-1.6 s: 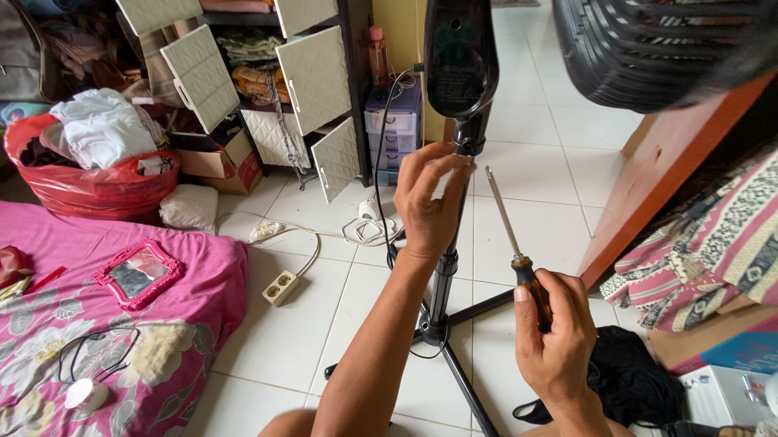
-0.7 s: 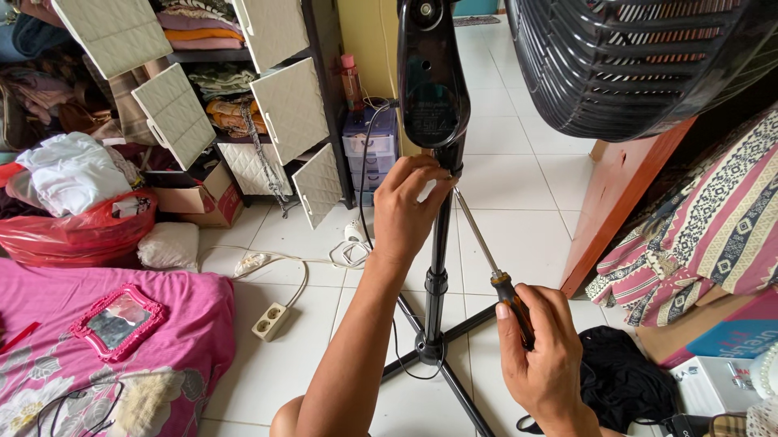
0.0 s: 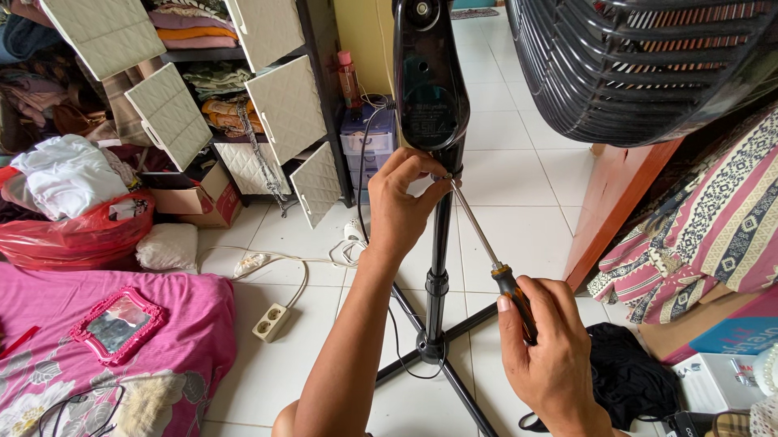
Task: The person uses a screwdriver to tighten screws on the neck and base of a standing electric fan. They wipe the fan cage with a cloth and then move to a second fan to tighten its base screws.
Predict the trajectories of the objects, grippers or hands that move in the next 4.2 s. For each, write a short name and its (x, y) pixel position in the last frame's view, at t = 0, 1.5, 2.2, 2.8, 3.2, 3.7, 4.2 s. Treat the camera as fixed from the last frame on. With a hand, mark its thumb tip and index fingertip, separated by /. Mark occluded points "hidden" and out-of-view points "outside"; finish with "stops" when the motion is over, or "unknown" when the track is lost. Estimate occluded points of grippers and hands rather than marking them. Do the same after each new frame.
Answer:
black and orange screwdriver: (500, 269) (454, 250) (484, 261) (494, 275) (472, 249) (466, 249) (459, 248)
black standing fan: (445, 146) (442, 143) (438, 131) (439, 136) (437, 146) stops
black power cord: (359, 206) (359, 206) (359, 206) (359, 206) (364, 243) (385, 233) (391, 269)
left hand: (453, 182)/(444, 171) (450, 179)/(441, 169) (444, 179)/(427, 166) (446, 175)/(429, 160) (380, 115)/(389, 97) (376, 277)/(382, 287) (428, 389)/(418, 399)
right hand: (503, 302)/(520, 277) (463, 293)/(472, 287) (475, 302)/(489, 288) (498, 328)/(498, 299) (464, 298)/(512, 293) (457, 296)/(498, 308) (448, 296)/(491, 295)

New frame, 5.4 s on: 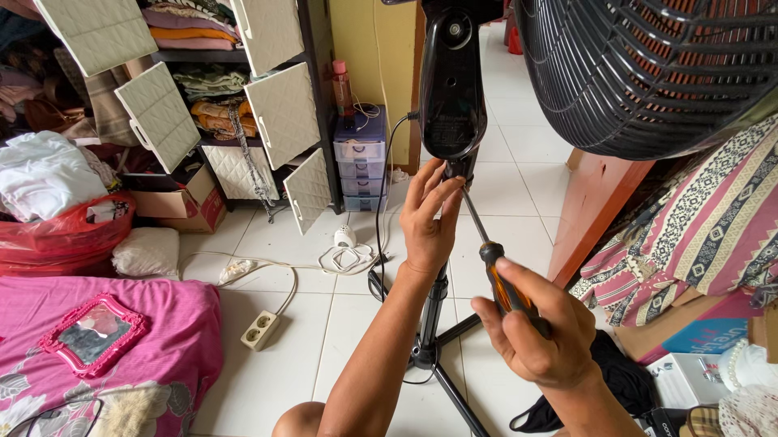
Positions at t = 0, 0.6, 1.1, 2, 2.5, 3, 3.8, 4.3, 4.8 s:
black and orange screwdriver: (491, 252) (483, 255) (476, 256) (474, 256) (480, 256) (487, 255) (483, 259) (488, 257) (491, 253)
left hand: (460, 188)/(462, 178) (472, 198)/(470, 185) (464, 199)/(467, 190) stops
right hand: (468, 296)/(510, 316) (458, 312)/(495, 301) (460, 329)/(474, 310) (458, 328)/(459, 309) (466, 319)/(476, 306) (463, 316)/(494, 299) (459, 315)/(486, 300) (459, 308)/(488, 296) (475, 318)/(494, 312)

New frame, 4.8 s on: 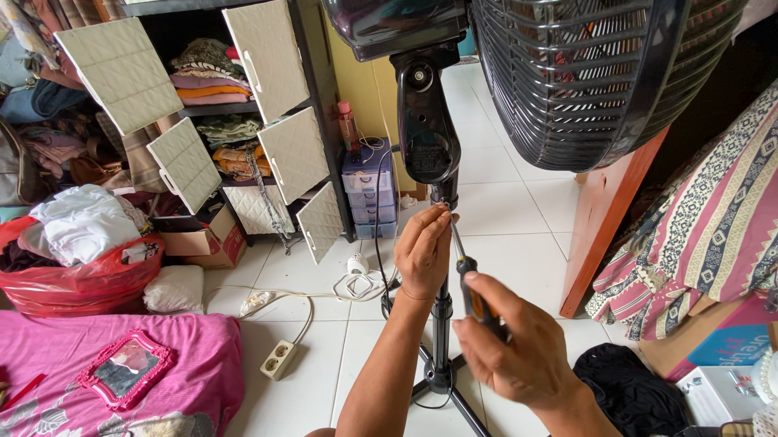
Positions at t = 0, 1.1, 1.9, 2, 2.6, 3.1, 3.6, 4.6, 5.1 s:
left hand: (451, 215)/(446, 213) (448, 215)/(446, 214) (450, 216)/(449, 212) (451, 216)/(448, 211) (448, 219)/(446, 212) (452, 218)/(452, 210) (445, 218)/(449, 209) (452, 221)/(425, 200) (446, 214)/(449, 193)
right hand: (457, 328)/(468, 320) (450, 319)/(481, 294) (444, 318)/(474, 290) (448, 328)/(460, 307) (443, 311)/(472, 287) (451, 301)/(486, 291) (446, 312)/(468, 286) (455, 301)/(483, 296) (462, 303)/(472, 308)

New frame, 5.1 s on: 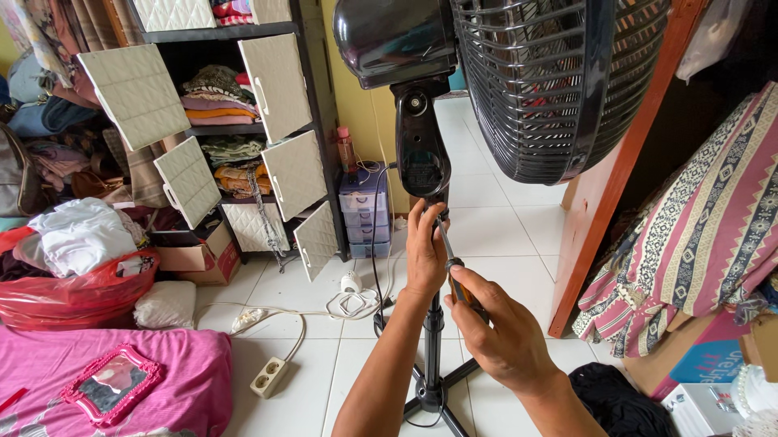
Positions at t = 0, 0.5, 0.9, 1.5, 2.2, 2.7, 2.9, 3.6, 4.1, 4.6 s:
right hand: (450, 301)/(459, 300) (445, 291)/(476, 280) (438, 303)/(464, 299) (461, 311)/(452, 293) (454, 321)/(445, 304) (443, 298)/(457, 294) (449, 294)/(468, 293) (466, 305)/(454, 283) (459, 298)/(455, 278) (461, 305)/(451, 288)

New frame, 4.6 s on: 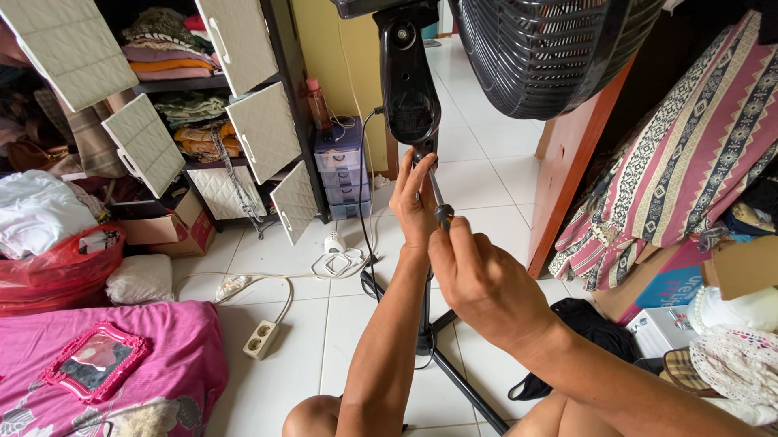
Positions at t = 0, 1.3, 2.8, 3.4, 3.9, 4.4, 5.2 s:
black and orange screwdriver: (444, 212) (446, 220) (454, 215) (456, 216) (458, 216) (464, 217) (365, 251)
black standing fan: (419, 137) (420, 138) (422, 135) (423, 138) (420, 138) (423, 138) (288, 159)
small silver screw: hidden hidden hidden hidden hidden (438, 166) (313, 194)
left hand: (427, 173)/(428, 154) (425, 170)/(427, 163) (427, 170)/(430, 158) (428, 170)/(431, 158) (429, 170)/(430, 159) (445, 186)/(437, 181) (317, 201)/(306, 197)
right hand: (462, 246)/(452, 229) (463, 251)/(463, 232) (468, 248)/(469, 244) (455, 236)/(467, 240) (455, 237)/(466, 239) (459, 241)/(472, 236) (371, 278)/(381, 267)

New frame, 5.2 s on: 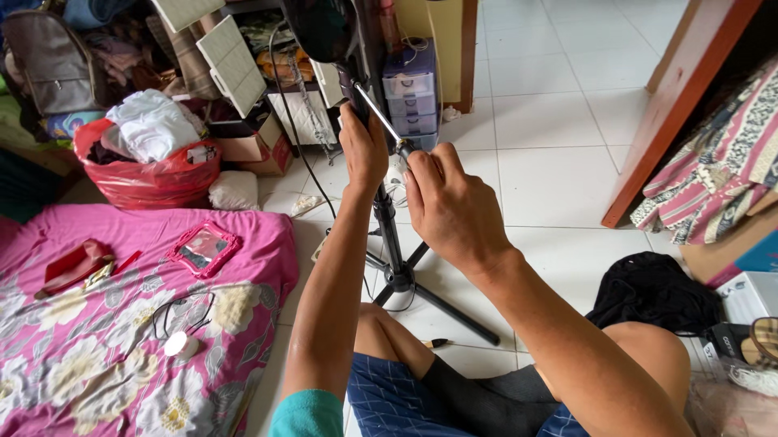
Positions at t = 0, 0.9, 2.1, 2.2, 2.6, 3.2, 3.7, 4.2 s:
black and orange screwdriver: (404, 147) (429, 114) (379, 119) (382, 116) (384, 118) hidden hidden hidden
black standing fan: (346, 67) (387, 51) (325, 64) (325, 62) (324, 79) (404, 249) (400, 262) (399, 256)
small silver screw: (356, 85) (383, 48) (334, 67) (337, 63) hidden hidden hidden hidden
left hand: (372, 112)/(362, 108) (410, 93)/(401, 87) (356, 97)/(350, 104) (357, 98)/(351, 106) (355, 110)/(339, 113) (360, 121)/(352, 120) (349, 111)/(347, 112) (341, 107)/(346, 108)
right hand: (407, 175)/(418, 164) (430, 141)/(440, 126) (384, 142)/(391, 127) (388, 139)/(394, 127) (396, 141)/(395, 127) (382, 127)/(381, 99) (354, 123)/(358, 109) (351, 124)/(356, 116)

